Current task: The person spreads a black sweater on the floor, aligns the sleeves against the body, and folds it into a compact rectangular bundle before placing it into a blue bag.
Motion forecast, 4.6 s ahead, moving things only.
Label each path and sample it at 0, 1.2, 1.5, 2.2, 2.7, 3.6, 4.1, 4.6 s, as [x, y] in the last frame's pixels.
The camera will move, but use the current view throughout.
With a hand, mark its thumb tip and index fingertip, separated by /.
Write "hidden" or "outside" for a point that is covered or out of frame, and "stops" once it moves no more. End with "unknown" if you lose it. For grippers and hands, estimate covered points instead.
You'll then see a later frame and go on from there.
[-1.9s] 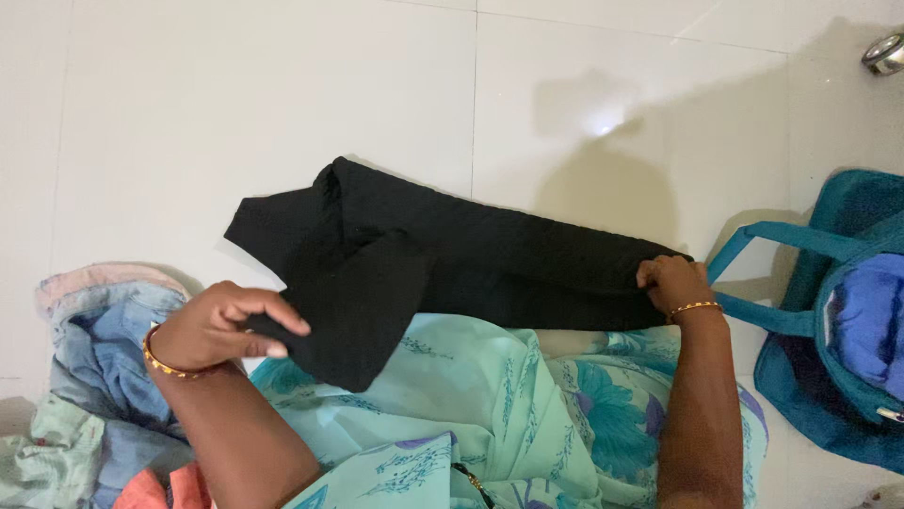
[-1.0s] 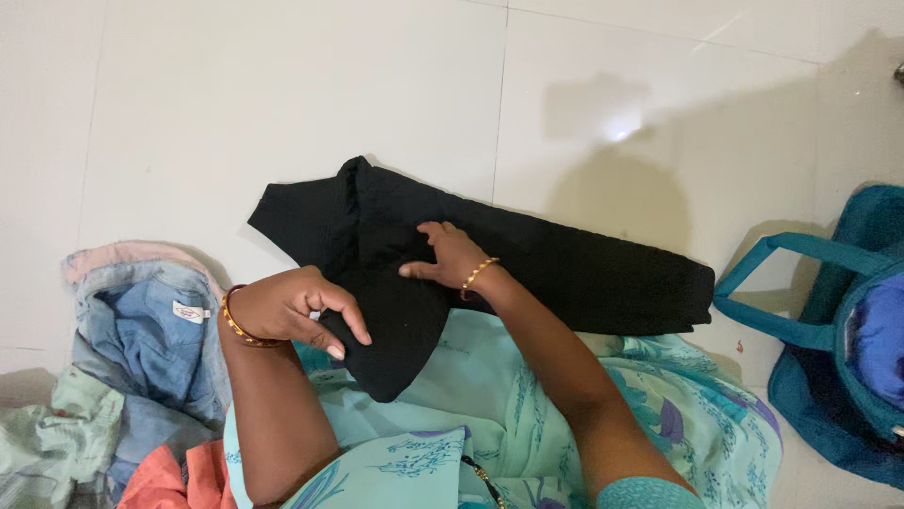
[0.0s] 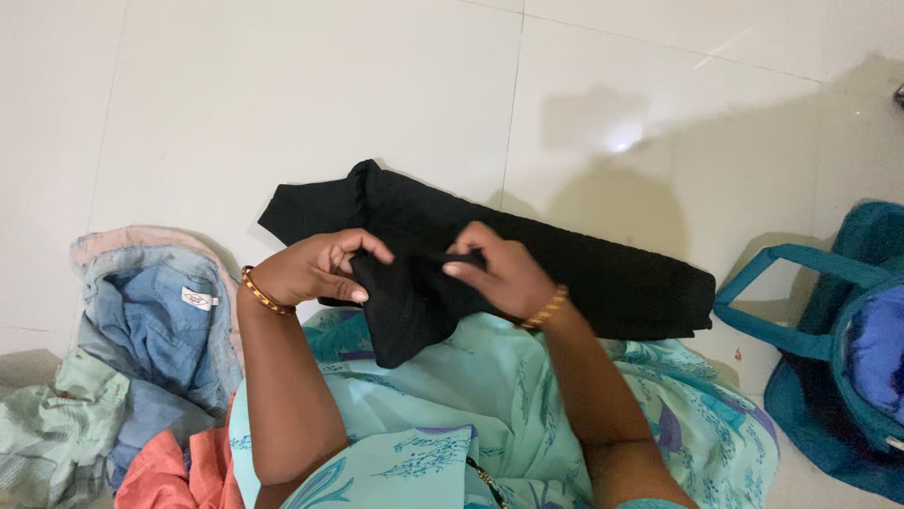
black sweater: [473, 247] [471, 269] [463, 267] [454, 260] [494, 237] [498, 235] [433, 236] [425, 244]
left hand: [367, 299]/[387, 266] [409, 248]/[397, 245] [403, 250]/[388, 246] [391, 235]/[379, 235] [346, 212]/[302, 183] [295, 221]/[261, 224] [485, 269]/[474, 215] [477, 278]/[470, 230]
right hand: [449, 274]/[462, 258] [730, 250]/[741, 256] [663, 248]/[680, 253] [538, 261]/[573, 225] [560, 241]/[595, 206] [509, 260]/[528, 215] [496, 257]/[524, 217] [559, 230]/[591, 201]

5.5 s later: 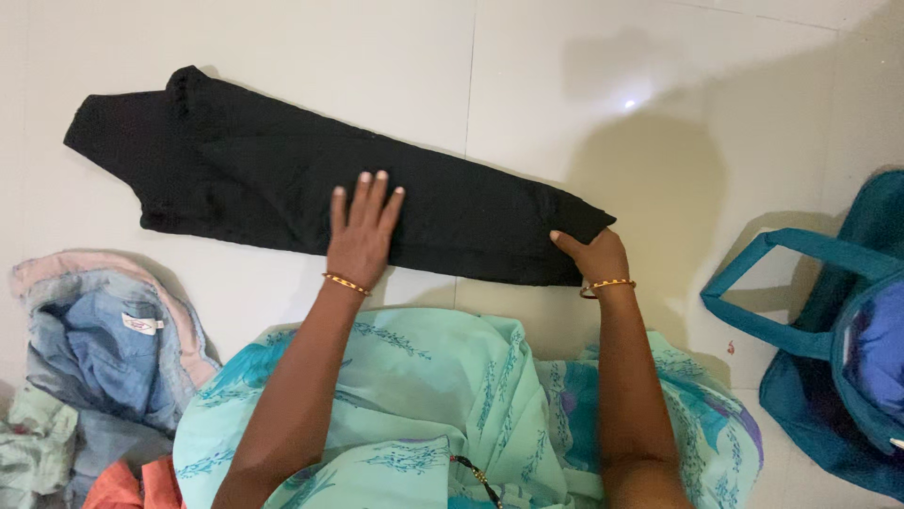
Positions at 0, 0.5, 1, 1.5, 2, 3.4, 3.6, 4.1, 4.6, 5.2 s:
black sweater: [339, 181] [317, 185] [289, 180] [288, 171] [285, 175] [413, 106] [410, 107] [419, 110] [426, 109] [432, 122]
left hand: [380, 225]/[398, 189] [466, 314]/[479, 251] [462, 320]/[456, 286] [479, 300]/[482, 256] [456, 301]/[467, 244] [370, 246]/[427, 216] [371, 275]/[431, 239] [388, 297]/[425, 239] [399, 245]/[395, 221] [421, 219]/[403, 209]
right hand: [551, 238]/[581, 255] [537, 266]/[578, 282] [509, 270]/[513, 232] [487, 283]/[483, 229] [509, 248]/[479, 223] [487, 266]/[465, 235] [500, 257]/[460, 250] [509, 271]/[476, 239] [506, 229]/[504, 216] [417, 280]/[425, 223]

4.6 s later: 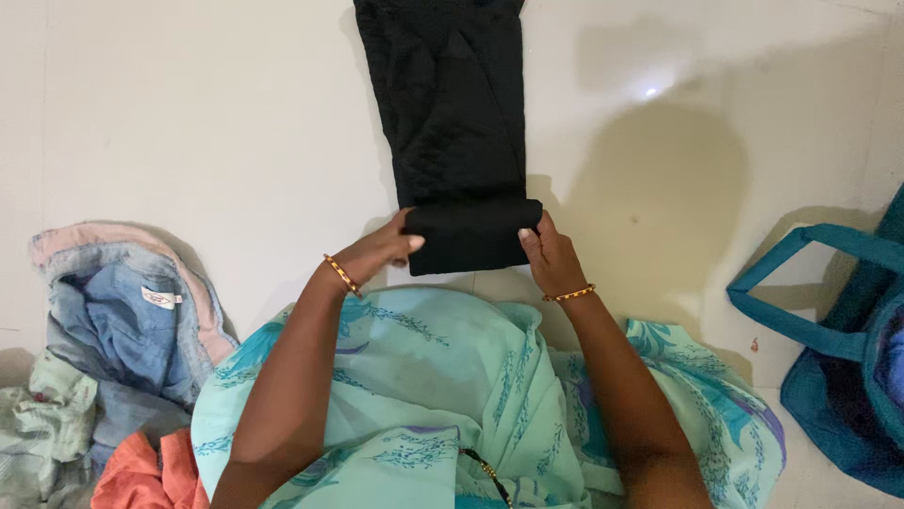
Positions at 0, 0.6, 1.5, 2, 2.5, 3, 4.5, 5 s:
black sweater: [452, 106] [458, 119] [444, 130] [444, 170] [440, 159] [438, 172] [422, 187] [419, 184]
left hand: [419, 240]/[413, 216] [440, 215]/[422, 205] [450, 227]/[419, 209] [489, 289]/[500, 235] [495, 285]/[497, 234] [495, 289]/[495, 236] [494, 281]/[507, 248] [503, 287]/[510, 238]
right hand: [525, 228]/[522, 216] [437, 274]/[447, 218] [457, 244]/[479, 189] [512, 266]/[531, 205] [501, 223]/[533, 183] [556, 236]/[599, 216] [489, 265]/[515, 217] [512, 247]/[545, 210]

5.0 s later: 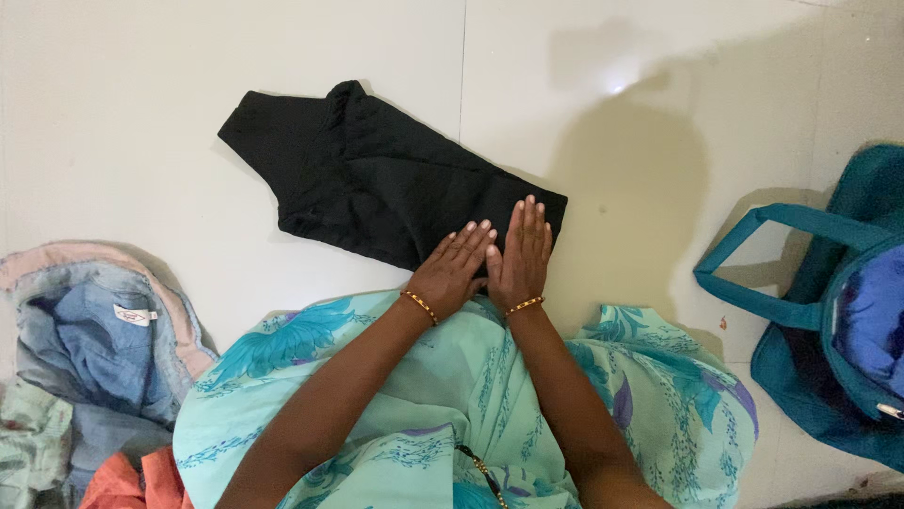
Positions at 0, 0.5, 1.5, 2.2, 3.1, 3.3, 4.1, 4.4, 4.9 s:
black sweater: [395, 184] [399, 189] [394, 190] [403, 193] [400, 198] [420, 195] [434, 206] [432, 204] [430, 199]
left hand: [486, 281]/[491, 233] [485, 283]/[490, 234] [484, 282]/[488, 234] [490, 284]/[494, 234] [383, 196]/[343, 153] [395, 200]/[357, 149] [344, 188]/[303, 152] [309, 168]/[245, 149] [472, 275]/[477, 224]
right hand: [493, 242]/[523, 203] [520, 235]/[558, 202] [539, 225]/[574, 202] [515, 234]/[550, 226] [514, 239]/[553, 227] [536, 240]/[571, 232] [516, 221]/[558, 183] stops

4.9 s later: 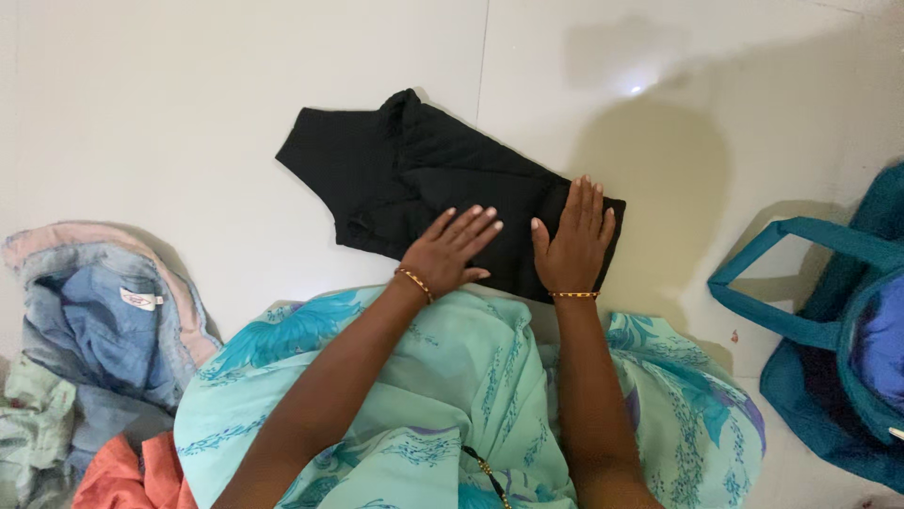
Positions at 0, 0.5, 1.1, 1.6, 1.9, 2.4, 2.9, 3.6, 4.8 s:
black sweater: [452, 195] [456, 194] [454, 191] [455, 195] [456, 196] [455, 197] [454, 197] [452, 201] [418, 216]
left hand: [490, 274]/[498, 223] [427, 203]/[412, 158] [490, 263]/[503, 216] [462, 233]/[459, 187] [451, 222]/[438, 174] [441, 214]/[422, 165] [484, 251]/[482, 193] [516, 325]/[534, 272] [499, 273]/[491, 215]
right hand: [535, 217]/[579, 182] [537, 217]/[582, 182] [537, 216]/[580, 180] [536, 217]/[579, 182] [536, 219]/[578, 184] [536, 219]/[579, 184] [535, 220]/[577, 186] [586, 233]/[630, 229] [538, 264]/[582, 210]

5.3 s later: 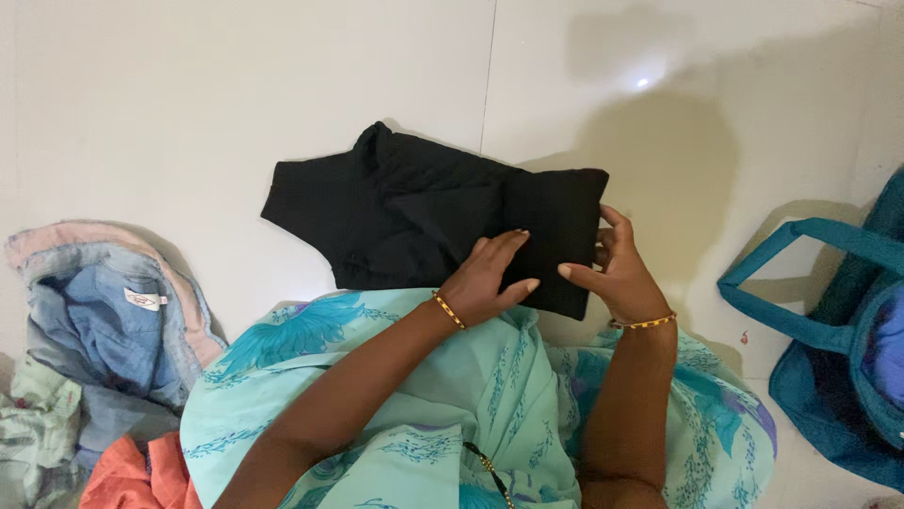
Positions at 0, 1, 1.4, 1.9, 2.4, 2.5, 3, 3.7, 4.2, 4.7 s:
black sweater: [441, 223] [415, 223] [407, 213] [408, 215] [408, 216] [407, 218] [403, 215] [416, 212] [440, 211] [463, 216]
left hand: [531, 282]/[523, 232] [442, 232]/[403, 200] [453, 222]/[451, 191] [462, 234]/[443, 191] [462, 236]/[441, 191] [461, 233]/[440, 189] [459, 225]/[441, 185] [475, 229]/[450, 183] [476, 226]/[459, 177] [441, 182]/[459, 191]
right hand: [562, 269]/[599, 209] [505, 292]/[498, 235] [462, 273]/[474, 229] [450, 280]/[467, 230] [456, 280]/[472, 228] [456, 281]/[472, 228] [490, 262]/[502, 206] [493, 217]/[525, 187] [489, 236]/[516, 206] [454, 285]/[475, 215]

